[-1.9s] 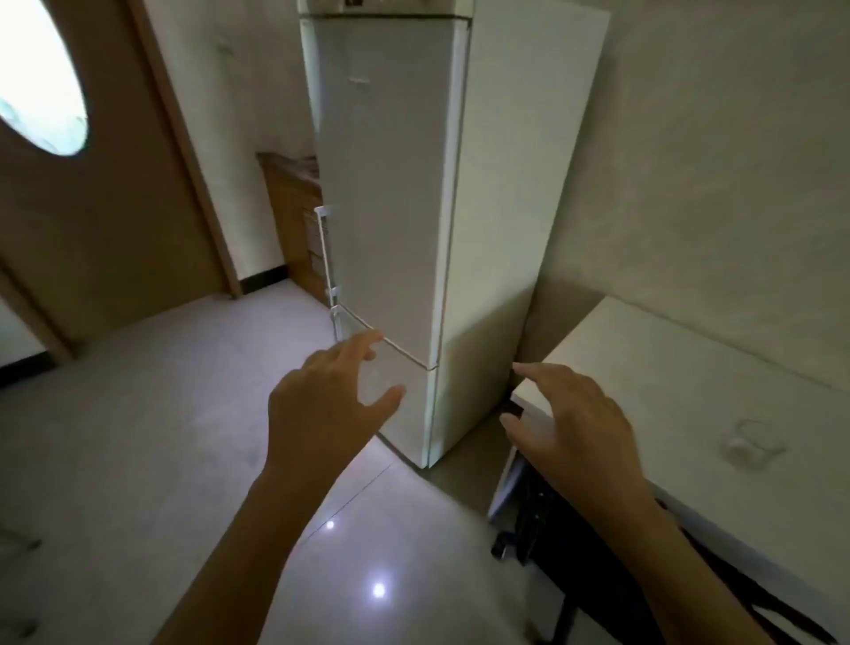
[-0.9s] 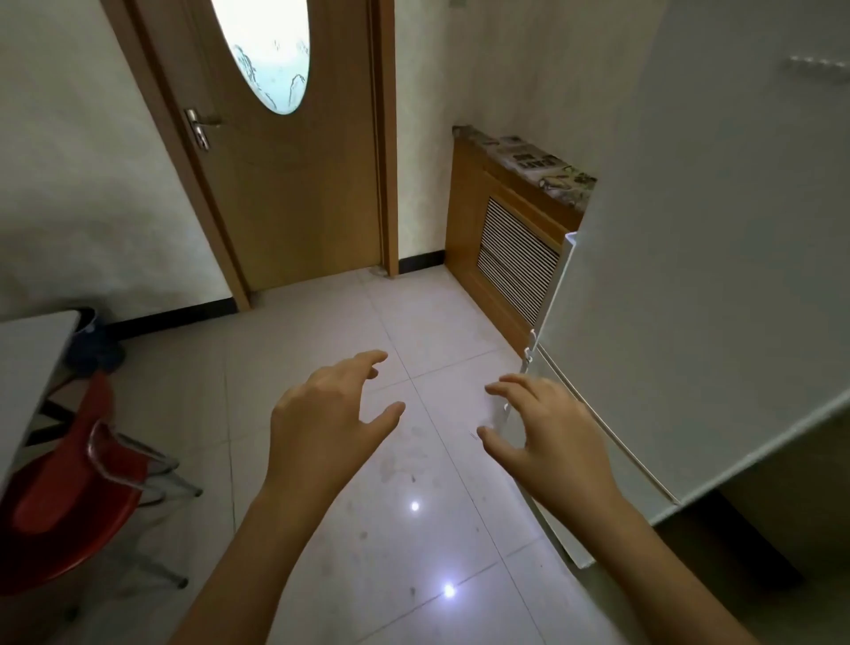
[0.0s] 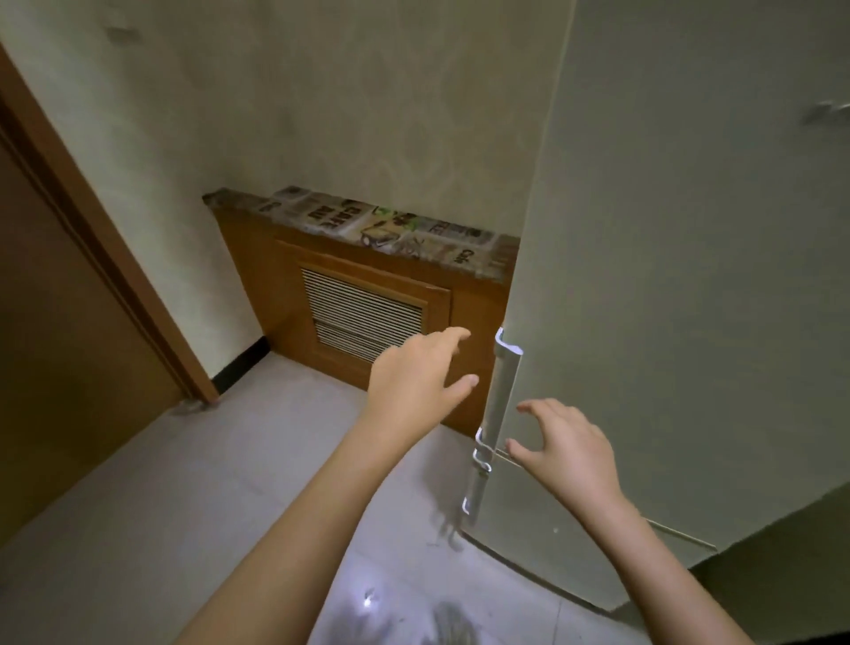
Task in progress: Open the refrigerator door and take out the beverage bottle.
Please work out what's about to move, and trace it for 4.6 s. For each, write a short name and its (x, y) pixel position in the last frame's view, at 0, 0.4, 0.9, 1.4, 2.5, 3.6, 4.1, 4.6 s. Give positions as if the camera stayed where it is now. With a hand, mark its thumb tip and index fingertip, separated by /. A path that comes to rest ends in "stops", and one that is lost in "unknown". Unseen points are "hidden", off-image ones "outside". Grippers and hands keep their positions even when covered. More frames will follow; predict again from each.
upper refrigerator door: (684, 266) (684, 266) (728, 254) (734, 257) outside outside outside outside
clear bottle of dark red drink: hidden hidden hidden hidden (690, 407) outside outside hidden
white bottle cap: hidden hidden hidden hidden (759, 361) outside outside hidden
left hand: (478, 371)/(467, 322) (544, 252)/(521, 183) (557, 223)/(533, 192) (552, 235)/(523, 218) (791, 560)/(847, 467) outside outside unknown
right hand: (507, 441)/(519, 408) (498, 362)/(513, 347) (495, 343)/(504, 353) (496, 353)/(503, 363) outside unknown

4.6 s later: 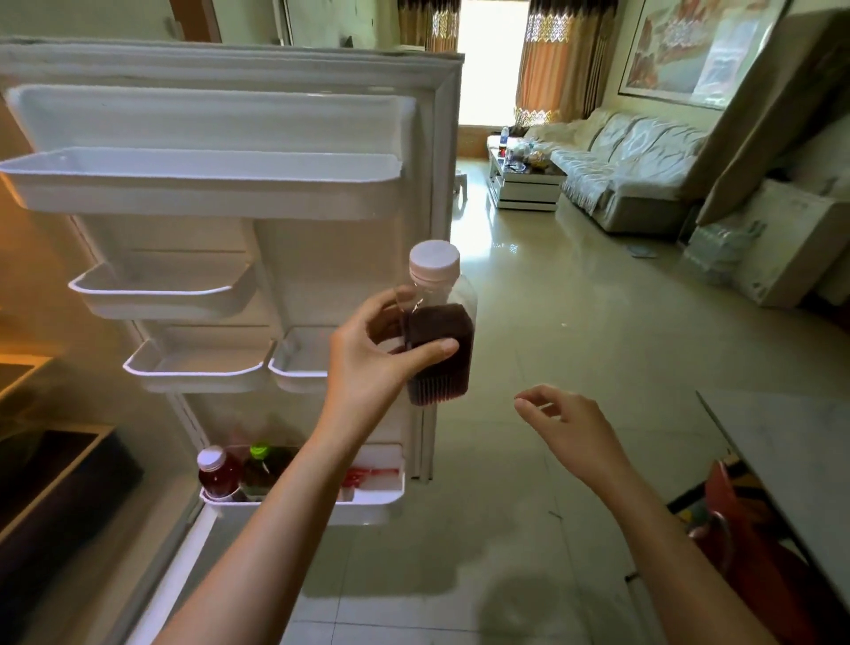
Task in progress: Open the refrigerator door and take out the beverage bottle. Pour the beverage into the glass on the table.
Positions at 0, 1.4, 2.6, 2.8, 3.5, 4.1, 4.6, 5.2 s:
clear bottle of dark red drink: (437, 335) (565, 286) (425, 210) (403, 207) (329, 216) (273, 219) (258, 225) (253, 228)
white bottle cap: (434, 261) (557, 258) (410, 198) (387, 196) (312, 207) (261, 212) (249, 213) (246, 208)
left hand: (451, 349)/(416, 293) (564, 302)/(545, 275) (429, 214)/(411, 205) (408, 208)/(389, 202) (336, 212)/(316, 212) (280, 221)/(262, 212) (267, 222)/(248, 222) (264, 229)/(246, 226)
right hand: (518, 401)/(515, 406) (595, 324)/(593, 325) (449, 222)/(444, 225) (425, 215)/(421, 218) (347, 213)/(344, 216) (273, 202)/(264, 201) (241, 210)/(243, 210) (244, 208)/(244, 207)

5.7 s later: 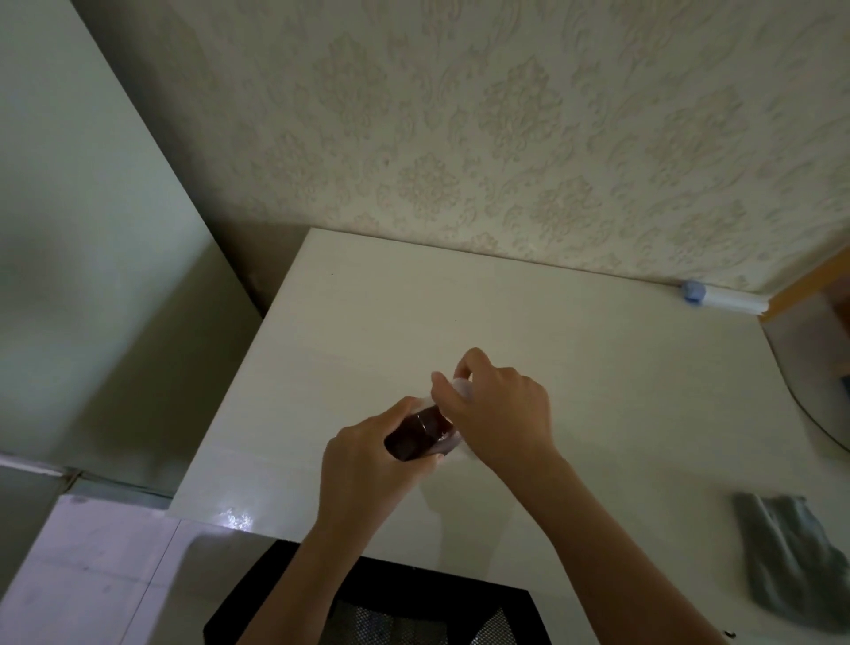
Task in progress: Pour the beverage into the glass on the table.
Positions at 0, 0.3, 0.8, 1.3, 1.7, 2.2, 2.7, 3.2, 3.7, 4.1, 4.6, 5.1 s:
clear bottle of dark red drink: (422, 431) (416, 452) (411, 460) (410, 447) (411, 447) (414, 448) (410, 443) (405, 427) (419, 425) (418, 431) (416, 440) (416, 443)
white bottle cap: (458, 391) (449, 403) (449, 403) (449, 404) (525, 426) (530, 485) hidden hidden hidden hidden hidden hidden
small clear drinking glass: (480, 427) (480, 427) (480, 427) (480, 427) (480, 427) (480, 427) (481, 427) (473, 429) (468, 412) stops
left hand: (447, 456)/(430, 406) (437, 470)/(425, 413) (431, 474)/(421, 415) (423, 469)/(412, 412) (421, 474)/(408, 417) (423, 471)/(412, 418) (420, 468)/(409, 420) (420, 454)/(407, 407) (418, 439)/(416, 403) (423, 437)/(414, 407) (425, 445)/(417, 416) (424, 456)/(415, 423)
right hand: (437, 370)/(462, 379) (423, 399)/(441, 395) (417, 406)/(420, 370) (452, 417)/(431, 375) (516, 442)/(531, 418) (520, 502)/(530, 474) (478, 462)/(491, 394) (471, 454)/(469, 401) (472, 440)/(466, 381) (468, 438)/(464, 379) (457, 437)/(462, 383) (454, 441)/(464, 387)

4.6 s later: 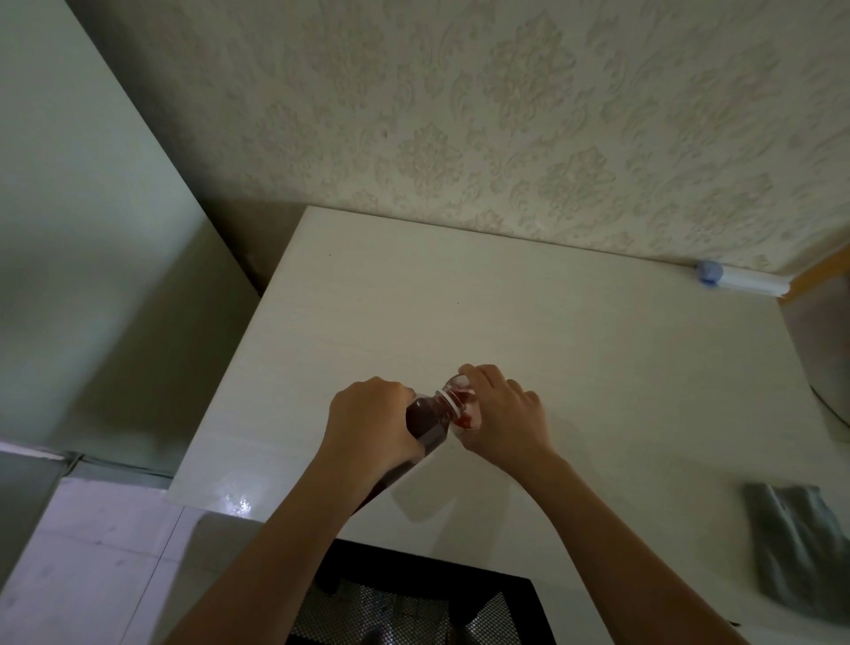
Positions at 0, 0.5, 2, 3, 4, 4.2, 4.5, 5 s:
white bottle cap: hidden hidden hidden (530, 471) (493, 363) (459, 359) (437, 359) (429, 374)
small clear drinking glass: (464, 403) (465, 406) (501, 423) (508, 431) stops
left hand: (424, 437)/(416, 406) (423, 448)/(414, 413) (419, 457)/(399, 412) (426, 460)/(406, 414) (435, 443)/(419, 388) (436, 437)/(414, 377) (425, 438)/(402, 382) (421, 445)/(404, 384)
right hand: (458, 426)/(464, 370) (455, 430)/(466, 374) (481, 434)/(514, 397) (520, 478)/(533, 450) (475, 389)/(496, 353) (444, 382)/(458, 316) (422, 383)/(428, 321) (429, 402)/(402, 352)

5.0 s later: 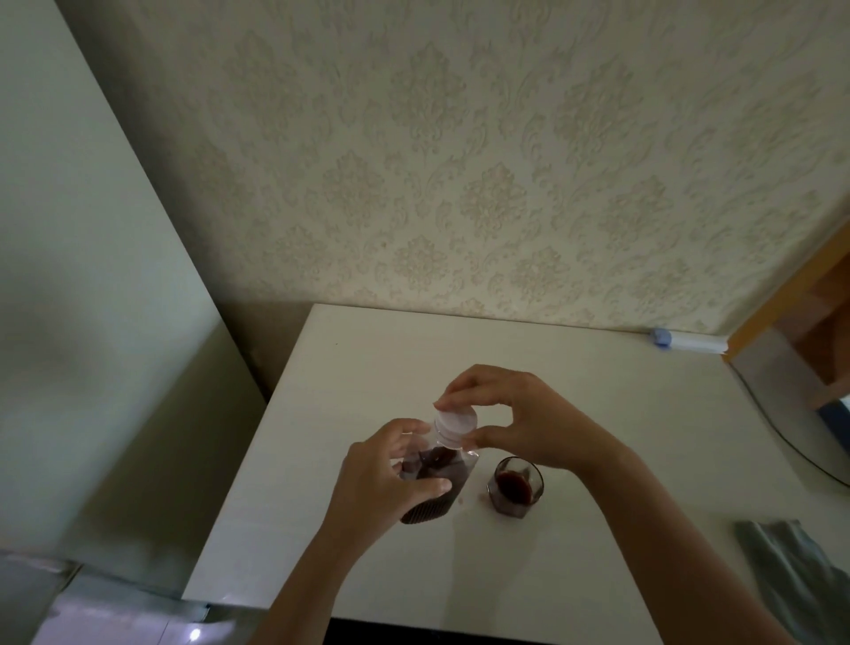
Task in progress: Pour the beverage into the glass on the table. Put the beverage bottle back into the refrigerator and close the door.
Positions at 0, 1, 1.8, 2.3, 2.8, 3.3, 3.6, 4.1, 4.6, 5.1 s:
clear bottle of dark red drink: (437, 476) (432, 489) (410, 499) (372, 487) (324, 499) outside outside hidden hidden hidden
white bottle cap: (456, 420) (444, 429) (437, 439) (402, 435) (331, 432) outside hidden hidden hidden hidden
left hand: (449, 489)/(432, 436) (436, 499)/(423, 440) (426, 501)/(420, 450) (398, 485)/(374, 454) (340, 512)/(299, 452) outside unknown
right hand: (457, 444)/(433, 405) (427, 448)/(430, 418) (404, 438)/(426, 431) (372, 424)/(391, 426) (418, 500)/(420, 460) outside outside unknown

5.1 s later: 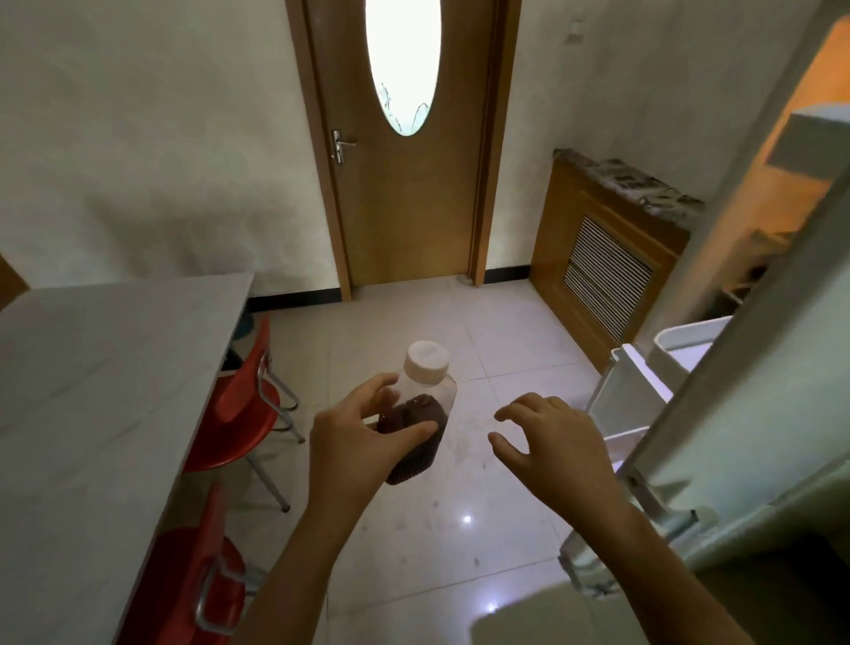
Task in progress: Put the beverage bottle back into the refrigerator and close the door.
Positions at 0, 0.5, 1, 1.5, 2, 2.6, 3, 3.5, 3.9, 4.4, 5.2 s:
upper refrigerator door: (764, 372) (764, 372) (764, 372) (764, 372) (764, 372) (764, 372) (764, 372) outside (849, 316) (773, 262) (699, 189)
clear bottle of dark red drink: (414, 420) (454, 276) (553, 239) (652, 209) (712, 208) (752, 257) (744, 291) (713, 288) stops
white bottle cap: (426, 360) (473, 236) (578, 211) (685, 192) (763, 194) (840, 241) (816, 287) hidden hidden hidden hidden
left hand: (434, 430)/(400, 373) (459, 271)/(455, 238) (555, 236)/(563, 210) (647, 213)/(675, 193) (698, 219)/(756, 202) (757, 266)/(826, 258) (748, 301)/(834, 288) (773, 162)/(817, 94) (777, 171)/outside (725, 110)/(781, 106) (723, 69)/(743, 80)
right hand: (489, 431)/(495, 414) (490, 294)/(501, 295) (586, 250)/(597, 256) (671, 241)/(686, 251) (666, 273)/(687, 286) (678, 292)/(695, 308) (688, 296)/(707, 314) (683, 329)/(708, 334) (686, 339)/(723, 339) (655, 275)/(650, 255) (642, 173)/(640, 164)

